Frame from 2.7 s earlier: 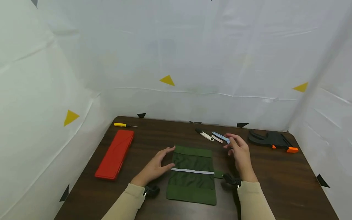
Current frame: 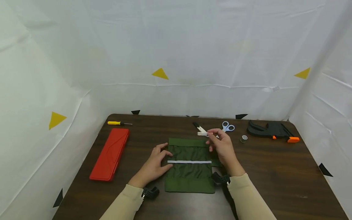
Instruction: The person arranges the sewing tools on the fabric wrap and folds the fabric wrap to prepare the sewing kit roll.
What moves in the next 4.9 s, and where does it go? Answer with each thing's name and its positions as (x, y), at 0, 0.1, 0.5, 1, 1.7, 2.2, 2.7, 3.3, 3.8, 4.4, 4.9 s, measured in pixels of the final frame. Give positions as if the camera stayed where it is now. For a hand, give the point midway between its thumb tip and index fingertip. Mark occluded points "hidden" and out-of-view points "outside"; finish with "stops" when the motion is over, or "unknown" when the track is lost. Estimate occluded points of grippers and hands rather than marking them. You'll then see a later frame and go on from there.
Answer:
small white and pink seam ripper: (204, 134) (197, 137) (178, 149) (177, 153) (176, 154) (176, 157) (175, 158) (174, 161) stops
right hand: (208, 132) (201, 134) (183, 143) (180, 148) (179, 149) (178, 151) (177, 152) (176, 152) (176, 154) (176, 153) (197, 137)

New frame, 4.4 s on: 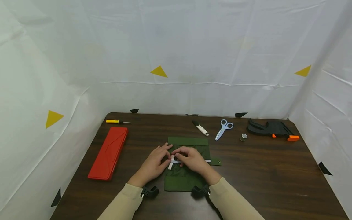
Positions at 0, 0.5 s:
right hand: (175, 152) (196, 135)

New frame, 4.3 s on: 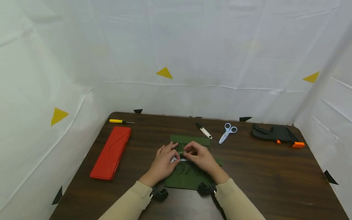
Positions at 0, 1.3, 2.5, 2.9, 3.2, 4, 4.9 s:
green thread spool: (181, 153) (183, 156) (182, 158) stops
right hand: (185, 150) (184, 153) (183, 154) (181, 154) (181, 154) (181, 154) (227, 131)

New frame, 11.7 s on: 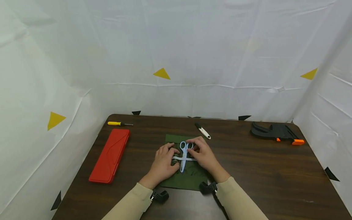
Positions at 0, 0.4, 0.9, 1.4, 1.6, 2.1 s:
right hand: (188, 143) (187, 144) (185, 150) (185, 151) (186, 149) (204, 137)

